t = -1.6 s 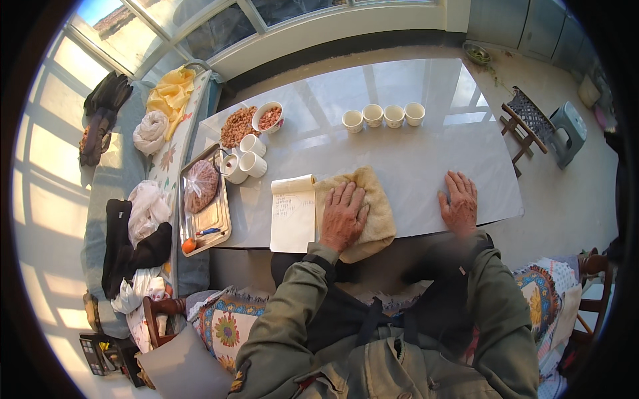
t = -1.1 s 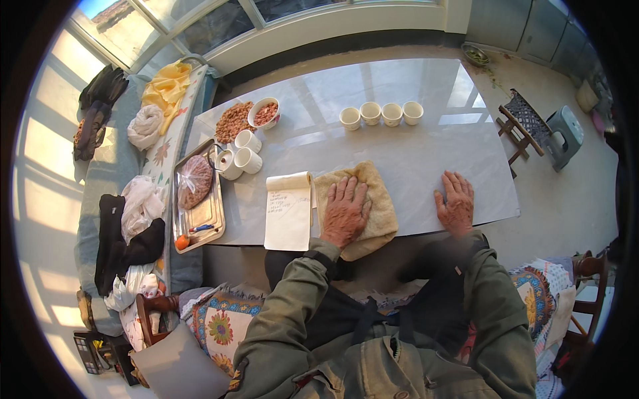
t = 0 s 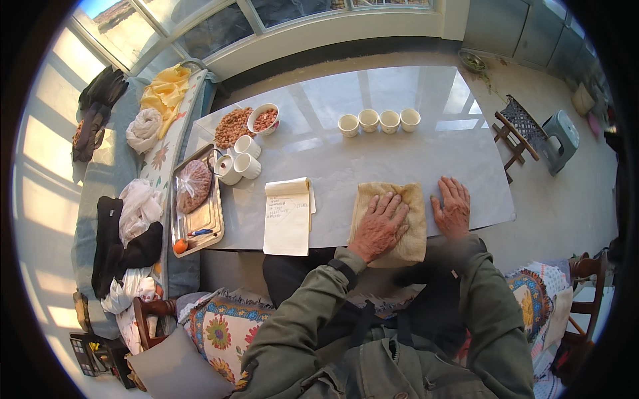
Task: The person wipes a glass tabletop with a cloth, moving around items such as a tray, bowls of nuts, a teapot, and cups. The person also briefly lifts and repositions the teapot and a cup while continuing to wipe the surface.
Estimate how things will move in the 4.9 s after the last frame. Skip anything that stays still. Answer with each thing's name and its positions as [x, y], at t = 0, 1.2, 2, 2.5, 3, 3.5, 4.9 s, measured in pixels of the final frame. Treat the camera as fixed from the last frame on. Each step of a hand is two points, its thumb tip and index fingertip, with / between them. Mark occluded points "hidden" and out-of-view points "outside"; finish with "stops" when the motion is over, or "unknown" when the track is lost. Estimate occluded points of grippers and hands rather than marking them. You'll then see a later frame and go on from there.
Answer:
beige folded cloth: [389, 222] [439, 199] [445, 186] [396, 206] [393, 210] [421, 199] [419, 194]
left hand: [405, 226]/[405, 205] [285, 253]/[285, 248] [289, 250]/[288, 247] stops
right hand: [435, 199]/[442, 181] [435, 200]/[448, 176] [437, 185]/[454, 164] [386, 210]/[398, 181] [385, 215]/[396, 185] [415, 202]/[426, 175] [411, 196]/[424, 171]

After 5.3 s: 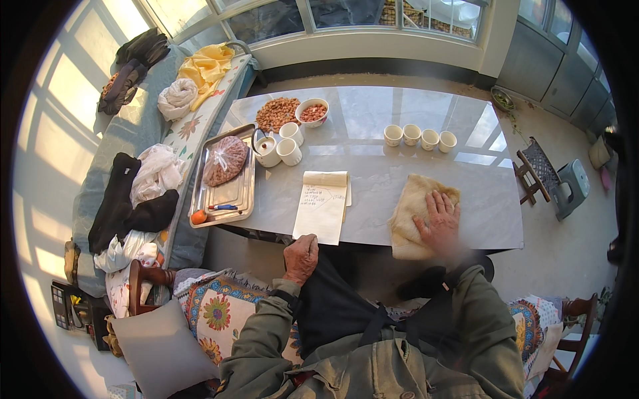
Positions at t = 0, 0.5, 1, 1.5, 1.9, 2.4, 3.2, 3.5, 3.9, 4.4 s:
beige folded cloth: [433, 214] [420, 220] [423, 214] [425, 211] [427, 209] [426, 208] [426, 208] [426, 208] [422, 212] [418, 217]

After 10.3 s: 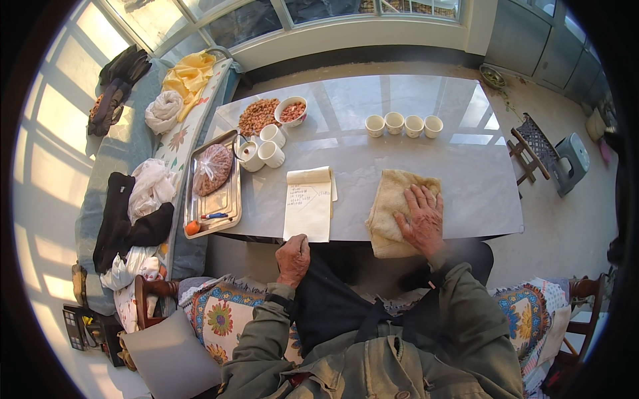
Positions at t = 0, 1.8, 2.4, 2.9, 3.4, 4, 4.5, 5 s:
left hand: [305, 238]/[304, 236] [305, 238]/[304, 235] [305, 238]/[304, 235] [347, 211]/[347, 200] [373, 218]/[374, 211] stops

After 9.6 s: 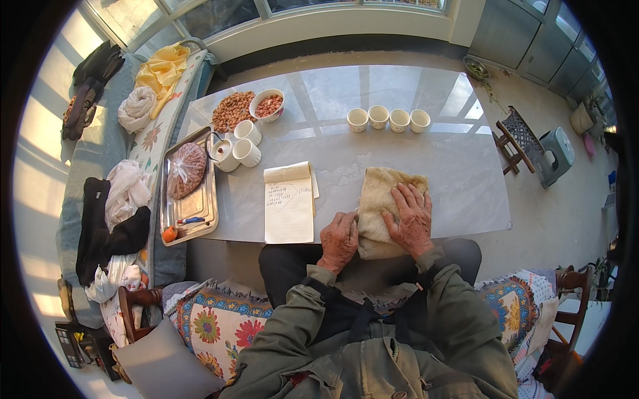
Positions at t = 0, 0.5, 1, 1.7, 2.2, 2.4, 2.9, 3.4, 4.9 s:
left hand: [353, 222]/[355, 214] [353, 221]/[355, 214] [353, 221]/[355, 214] [353, 221]/[355, 214] [353, 222]/[355, 215] [352, 224]/[354, 217] [315, 247]/[317, 240] [297, 259]/[298, 251] [292, 252]/[293, 246]

